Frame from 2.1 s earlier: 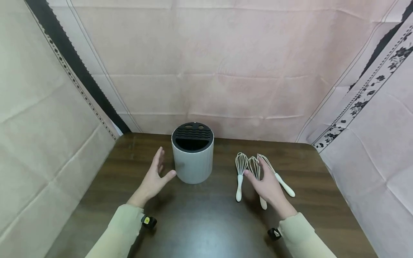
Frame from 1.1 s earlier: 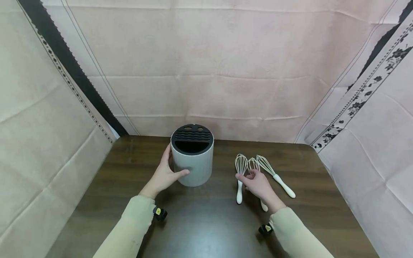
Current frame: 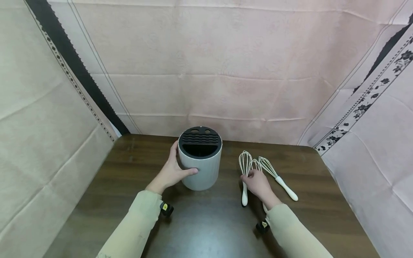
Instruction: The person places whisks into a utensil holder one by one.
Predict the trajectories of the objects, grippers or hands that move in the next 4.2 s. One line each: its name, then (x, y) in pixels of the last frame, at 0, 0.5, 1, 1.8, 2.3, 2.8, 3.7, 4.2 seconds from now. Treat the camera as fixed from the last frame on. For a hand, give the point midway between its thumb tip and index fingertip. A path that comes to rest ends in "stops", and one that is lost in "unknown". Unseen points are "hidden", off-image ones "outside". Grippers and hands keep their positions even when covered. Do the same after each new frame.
white balloon whisk: (245, 177) (254, 161) (257, 153) (249, 125) (211, 130) (196, 134) (192, 139) (190, 142)
right hand: (244, 179) (251, 162) (253, 156) (241, 129) (205, 134) (193, 143) (191, 146) (189, 148)

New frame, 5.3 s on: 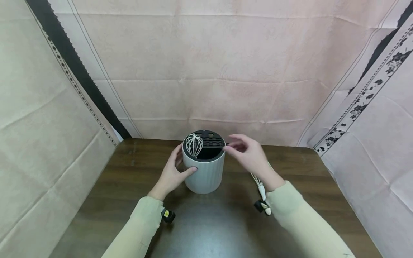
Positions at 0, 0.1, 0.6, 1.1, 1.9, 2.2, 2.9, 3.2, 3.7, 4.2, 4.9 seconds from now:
white balloon whisk: (261, 186) (261, 186) (261, 186) (261, 186) (259, 186) (258, 179) (267, 139) (263, 126) (226, 117) (197, 131) (192, 138)
right hand: (224, 143) (236, 145) (256, 165) (256, 174) (256, 177) (256, 170) (267, 135) (264, 123) (226, 116) (197, 130) (193, 142)

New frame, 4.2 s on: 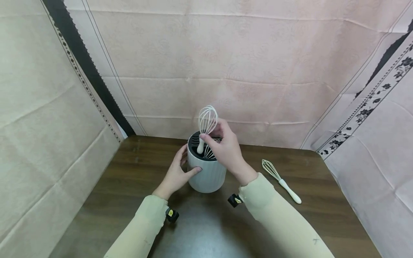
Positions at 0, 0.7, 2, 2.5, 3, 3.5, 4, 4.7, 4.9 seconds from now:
white balloon whisk: (205, 129) (198, 136) (200, 142) stops
right hand: (203, 128) (198, 141) (195, 134) (198, 134) (238, 133) (269, 160) (274, 168) (272, 175) (272, 175)

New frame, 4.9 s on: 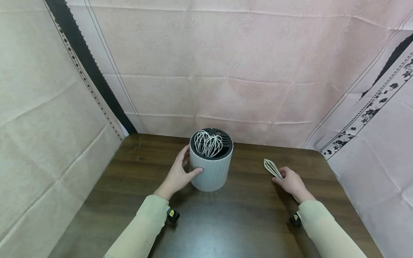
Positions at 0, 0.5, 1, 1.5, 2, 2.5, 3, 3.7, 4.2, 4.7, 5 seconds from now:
narrow cream whisk: (282, 179) (280, 181) (279, 176) (279, 165) (278, 159) (277, 150) (275, 144) (271, 130) (251, 128) (234, 135) (231, 137)
right hand: (274, 175) (275, 177) (274, 170) (277, 161) (277, 156) (276, 149) (273, 144) (267, 131) (247, 130) (231, 137) (226, 140)

